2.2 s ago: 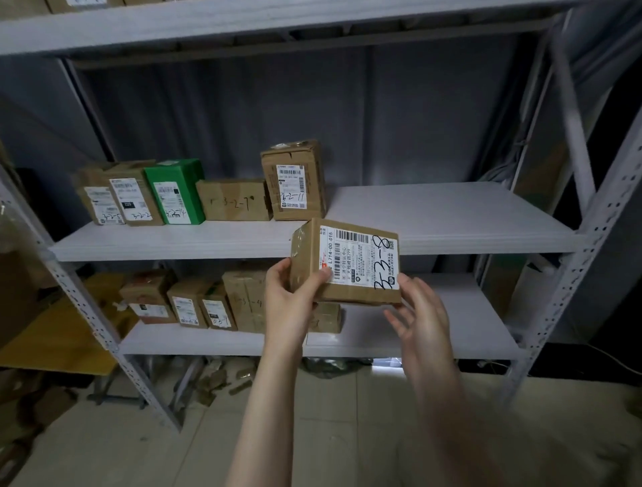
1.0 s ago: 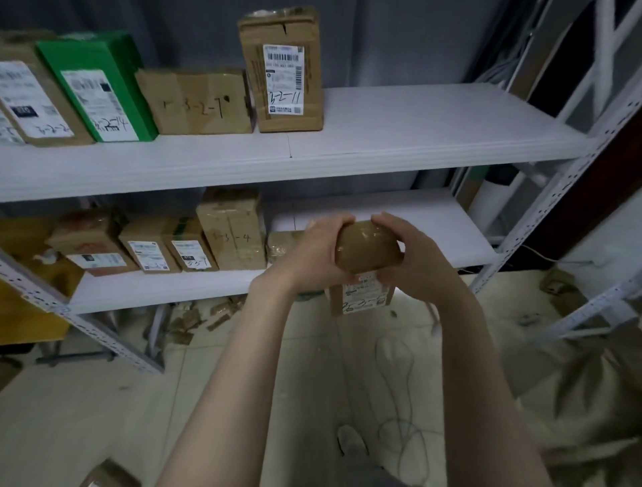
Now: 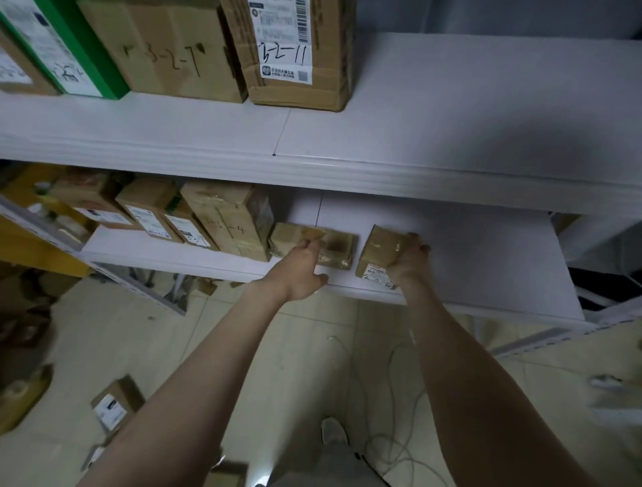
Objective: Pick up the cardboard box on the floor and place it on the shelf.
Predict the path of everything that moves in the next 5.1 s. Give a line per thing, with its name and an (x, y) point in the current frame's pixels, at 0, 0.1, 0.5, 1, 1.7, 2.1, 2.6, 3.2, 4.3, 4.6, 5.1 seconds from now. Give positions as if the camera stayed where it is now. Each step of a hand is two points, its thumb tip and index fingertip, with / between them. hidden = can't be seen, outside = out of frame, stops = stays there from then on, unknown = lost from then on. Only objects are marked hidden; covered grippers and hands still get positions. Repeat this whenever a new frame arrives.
small cardboard box marked 3-3-8: (384, 257) (383, 255) (372, 246) (371, 247) (376, 248) stops
cardboard box with 15H label marked 3-3-2: (116, 404) (116, 404) (116, 404) (116, 404) (116, 404) (116, 404) (116, 404) (116, 404) (131, 395) (136, 367) (79, 350)
left hand: (325, 273)/(321, 241) (327, 268)/(324, 236) (317, 257)/(313, 227) (328, 260)/(322, 231) (190, 344)/(174, 320) (67, 484)/(53, 460) outside (38, 447)/(24, 447) (150, 400)/(117, 407) (135, 394)/(109, 367) (34, 387)/(45, 314)
right hand: (391, 256)/(405, 242) (387, 248)/(402, 237) (373, 237)/(388, 222) (358, 232)/(378, 214) (216, 314)/(220, 296) (98, 443)/(104, 423) outside/(20, 473) (59, 416)/(71, 403) (153, 390)/(155, 380) (159, 376)/(158, 356) (129, 373)/(101, 315)

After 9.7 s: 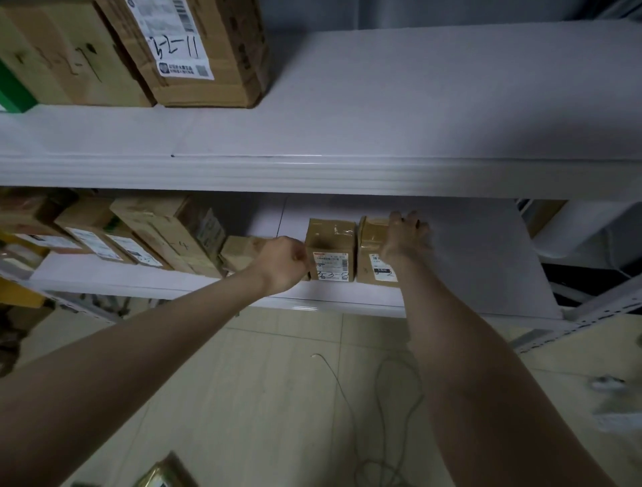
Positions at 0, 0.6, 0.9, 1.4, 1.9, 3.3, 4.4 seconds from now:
left hand: (310, 260)/(305, 268) (291, 268)/(282, 275) (249, 289)/(241, 297) (11, 448)/(24, 449) outside outside unknown
right hand: (394, 254)/(395, 219) (367, 262)/(376, 218) (336, 272)/(350, 232) (144, 385)/(156, 340) outside outside unknown

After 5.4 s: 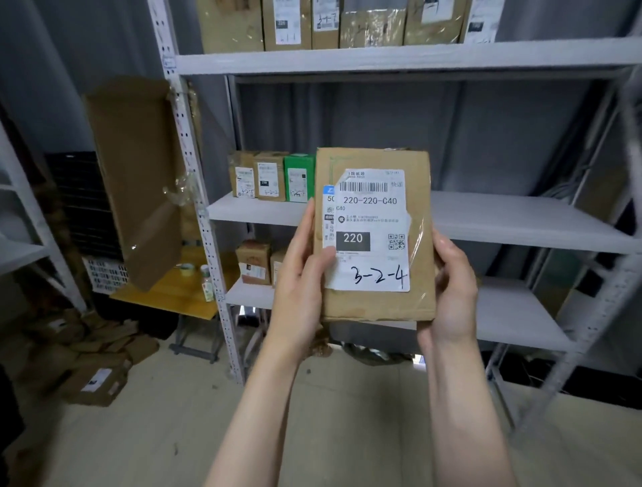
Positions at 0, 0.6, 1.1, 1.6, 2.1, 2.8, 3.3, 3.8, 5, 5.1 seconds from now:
cardboard box with 220 label marked 3-2-4: (374, 234) (421, 193) (468, 173) (477, 184) (461, 190) (448, 198) (448, 194) (446, 191) (440, 188) (441, 188)
left hand: (331, 249)/(319, 198) (415, 187)/(397, 150) (460, 161)/(449, 149) (454, 170)/(454, 163) (438, 174)/(438, 166) (431, 190)/(422, 192) (426, 199)/(422, 199) (427, 203)/(424, 198) stops
right hand: (433, 237)/(407, 223) (473, 185)/(454, 181) (516, 162)/(509, 154) (501, 170)/(502, 168) (475, 178)/(475, 179) (449, 205)/(461, 199) (450, 201)/(461, 205) (447, 210)/(458, 205) (443, 213)/(452, 204) (443, 213)/(451, 205)

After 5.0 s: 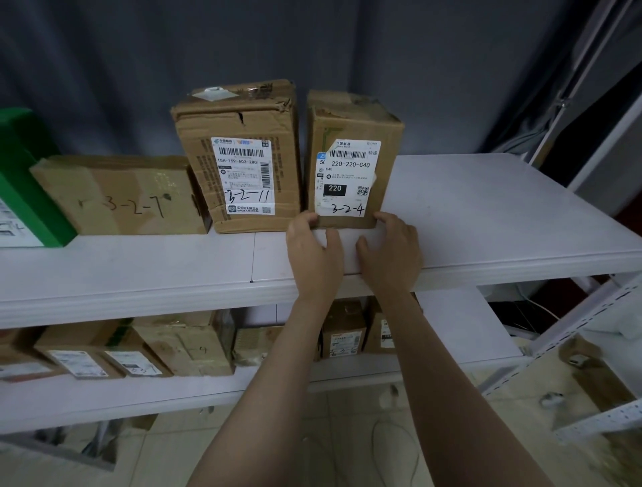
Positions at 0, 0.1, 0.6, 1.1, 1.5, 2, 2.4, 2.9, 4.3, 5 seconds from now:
cardboard box with 220 label marked 3-2-4: (351, 161) (352, 161) (346, 187) stops
left hand: (326, 231)/(318, 215) (323, 229)/(319, 217) (256, 303)/(267, 307) outside outside outside outside outside outside unknown
right hand: (363, 236)/(378, 213) (362, 236)/(375, 216) (329, 319)/(326, 318) outside outside outside outside outside outside unknown

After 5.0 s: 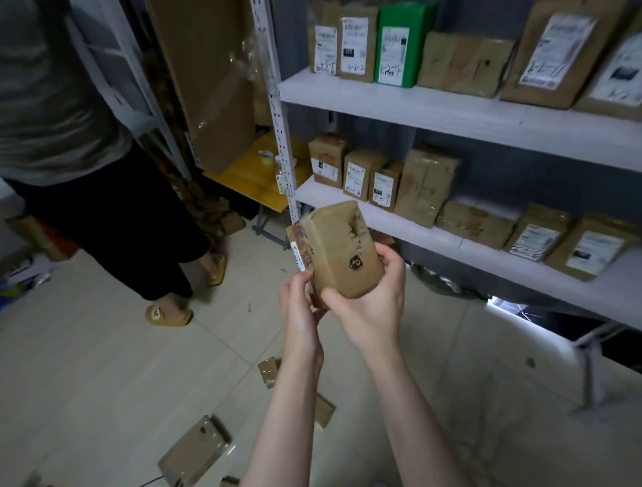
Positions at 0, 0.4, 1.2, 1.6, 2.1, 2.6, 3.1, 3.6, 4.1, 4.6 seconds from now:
small cardboard box with purple print marked 3-2-1: (336, 251) (441, 218) (465, 200) (451, 208) (416, 194) (381, 192) (344, 177) (356, 174) (512, 126) outside
left hand: (312, 266)/(320, 272) (428, 251)/(393, 237) (447, 236)/(437, 204) (399, 212)/(444, 222) (382, 219)/(411, 206) (351, 215)/(374, 199) (328, 209)/(338, 198) (352, 202)/(348, 201) (520, 168)/(461, 103) outside
right hand: (323, 290)/(371, 245) (418, 260)/(484, 205) (577, 208)/(537, 185) (501, 209)/(505, 161) (449, 214)/(444, 191) (414, 217)/(394, 209) (379, 200)/(371, 189) (376, 205)/(412, 178) (531, 163)/(582, 139) outside

